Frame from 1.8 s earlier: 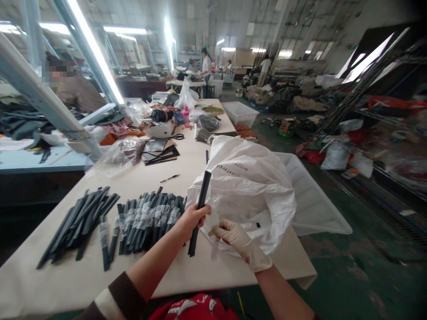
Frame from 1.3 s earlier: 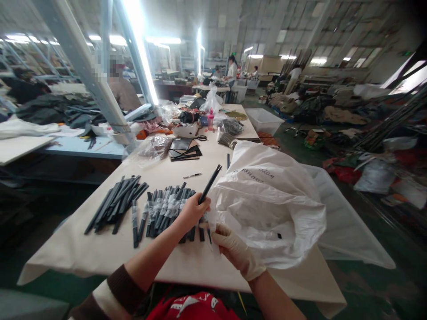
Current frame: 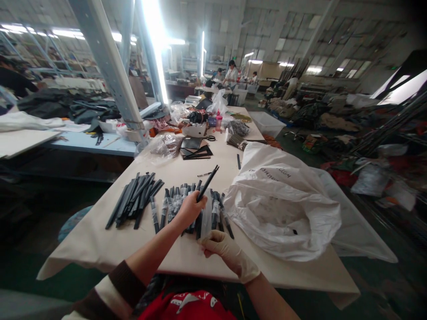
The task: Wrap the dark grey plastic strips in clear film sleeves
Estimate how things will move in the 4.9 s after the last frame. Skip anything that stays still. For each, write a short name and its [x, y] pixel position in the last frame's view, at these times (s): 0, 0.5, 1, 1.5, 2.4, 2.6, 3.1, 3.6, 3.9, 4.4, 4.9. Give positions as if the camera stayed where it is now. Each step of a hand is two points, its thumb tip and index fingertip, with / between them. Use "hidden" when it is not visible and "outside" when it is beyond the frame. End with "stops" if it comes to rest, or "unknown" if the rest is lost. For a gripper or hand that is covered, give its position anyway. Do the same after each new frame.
dark grey plastic strip: [199, 197] [197, 219] [212, 226] [217, 208] [164, 211] stops
dark grey plastic strip: [198, 196] [198, 213] [214, 219] [208, 210] [158, 215] [174, 214] [208, 212] [243, 210] [264, 208] [261, 198] [228, 196]
clear film sleeve: [207, 218] [230, 204] [235, 201] [226, 198] [166, 204] [164, 206] [167, 204] stops
clear film sleeve: hidden hidden hidden hidden hidden hidden hidden hidden [283, 205] [271, 207] [238, 200]
left hand: [206, 199]/[204, 204] [209, 211]/[205, 219] [224, 219]/[219, 226] [216, 212]/[211, 216] [164, 217]/[166, 220] [158, 213]/[160, 214] unknown
right hand: [201, 242]/[205, 247] [239, 197]/[239, 203] [241, 191]/[241, 199] [224, 206]/[221, 212] [199, 210]/[194, 211] [217, 213]/[213, 214] [295, 219]/[291, 220] [287, 207]/[289, 209] [285, 212]/[283, 215] [275, 206]/[268, 211] [240, 203]/[242, 209]

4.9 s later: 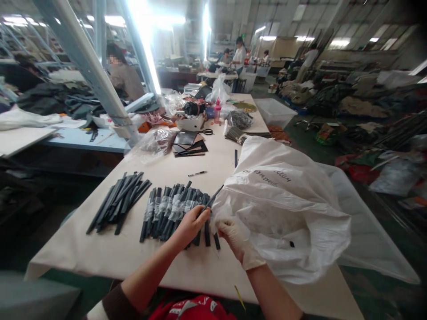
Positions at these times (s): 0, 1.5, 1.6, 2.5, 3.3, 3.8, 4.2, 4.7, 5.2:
large white plastic bag: [284, 206] [284, 206] [284, 206] [284, 206] [284, 206] [275, 200] [271, 199] [285, 204] [300, 212]
dark grey plastic strip: [202, 213] [169, 241] [177, 240] [143, 217] hidden hidden hidden hidden hidden
clear film sleeve: [215, 218] [193, 228] [199, 225] [144, 210] hidden hidden hidden hidden hidden
left hand: [207, 213]/[208, 218] [176, 242]/[181, 231] [179, 246]/[185, 230] [148, 217]/[149, 224] [197, 207]/[197, 206] [264, 216]/[262, 212] [261, 217]/[265, 206] [265, 200]/[259, 197] [298, 206]/[288, 203]
right hand: [215, 222]/[219, 229] [189, 229]/[190, 237] [191, 229]/[190, 233] [195, 222]/[189, 221] [280, 223]/[281, 217] [268, 221]/[264, 222] [285, 234]/[277, 234] [301, 232]/[292, 229] [332, 235]/[318, 230]

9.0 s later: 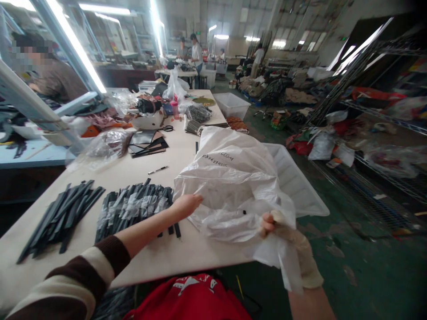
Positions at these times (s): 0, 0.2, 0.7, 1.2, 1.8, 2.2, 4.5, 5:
bunch of clear film sleeves: [280, 244] [285, 236] [202, 219] [147, 222] [118, 219] [108, 221] [78, 233] [123, 222]
dark grey plastic strip: hidden hidden hidden hidden hidden [32, 230] [58, 249] [95, 225]
dark grey plastic strip: hidden hidden hidden hidden hidden [34, 228] [56, 251] [98, 218]
dark grey plastic strip: hidden hidden hidden hidden hidden [33, 226] [55, 252] [98, 217]
dark grey plastic strip: hidden hidden hidden hidden hidden [30, 227] [53, 253] [97, 217]
left hand: [202, 206]/[203, 204] [211, 222]/[208, 216] [192, 205]/[195, 198] [116, 217]/[121, 210] [67, 216]/[62, 214] [39, 220]/[47, 225] [61, 271]/[61, 270] [100, 219]/[102, 221]
right hand: [271, 228]/[271, 221] [280, 225]/[280, 216] [202, 214]/[201, 217] [138, 217]/[148, 222] [115, 205]/[126, 211] [102, 209]/[111, 214] [66, 240]/[72, 254] [122, 205]/[122, 206]

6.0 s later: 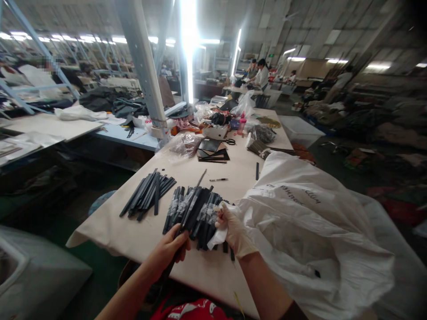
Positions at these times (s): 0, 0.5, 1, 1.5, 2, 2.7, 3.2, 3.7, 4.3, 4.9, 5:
bunch of clear film sleeves: [222, 226] [219, 220] [221, 217] [201, 229] [202, 231] [203, 222] [203, 216] [217, 224] [218, 220] [208, 231] [198, 235]
dark grey plastic strip: [183, 231] [183, 244] [171, 250] [176, 243] [189, 227] hidden hidden hidden hidden hidden hidden
dark grey plastic strip: [181, 229] [179, 240] [168, 243] [169, 244] [177, 231] [183, 219] [187, 212] [185, 229] [184, 238] [194, 222] [196, 216]
dark grey plastic strip: [181, 227] [177, 238] [165, 242] [167, 242] [175, 229] [181, 217] [185, 211] [175, 219] [179, 227] [180, 219] [180, 212]
clear film sleeve: hidden hidden [211, 210] [195, 220] [191, 224] hidden hidden hidden hidden hidden hidden
left hand: [191, 229]/[187, 236] [187, 242]/[184, 249] [173, 244]/[174, 248] [180, 244]/[176, 246] [181, 240]/[176, 243] unknown
right hand: [221, 205]/[222, 212] [218, 199]/[219, 207] [210, 207]/[214, 218] [177, 242]/[177, 240] [202, 212]/[197, 221] [203, 204]/[200, 204] [204, 200]/[200, 205] [217, 199]/[220, 209] [219, 199]/[222, 207] [192, 215]/[194, 220] [190, 216]/[188, 216]

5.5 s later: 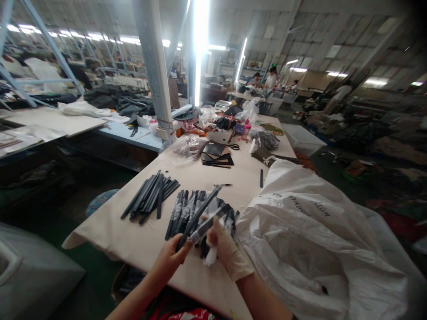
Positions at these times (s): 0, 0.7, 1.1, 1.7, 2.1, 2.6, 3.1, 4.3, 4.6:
bunch of clear film sleeves: [213, 244] [222, 227] [221, 232] [239, 242] [236, 247] [236, 247] [228, 255] [220, 229] [209, 228]
dark grey plastic strip: [198, 234] [193, 216] hidden hidden hidden hidden hidden hidden hidden
dark grey plastic strip: [189, 229] [189, 208] [205, 217] [193, 239] [191, 244] [192, 250] [201, 247] hidden hidden
clear film sleeve: hidden hidden hidden hidden [232, 220] [225, 228] [212, 238] hidden hidden
left hand: [196, 240]/[189, 250] [194, 213]/[195, 219] [208, 223]/[205, 232] [179, 253]/[177, 253] [181, 255]/[180, 249] [185, 267]/[188, 267] [195, 254]/[194, 261] [211, 221]/[209, 228] [194, 215]/[196, 210]
right hand: [212, 217]/[203, 220] [226, 207]/[219, 209] [215, 217]/[214, 224] [240, 211]/[239, 222] [226, 219]/[227, 229] [224, 226]/[227, 234] [215, 230]/[211, 232] [228, 209]/[217, 213] [205, 220]/[205, 226]

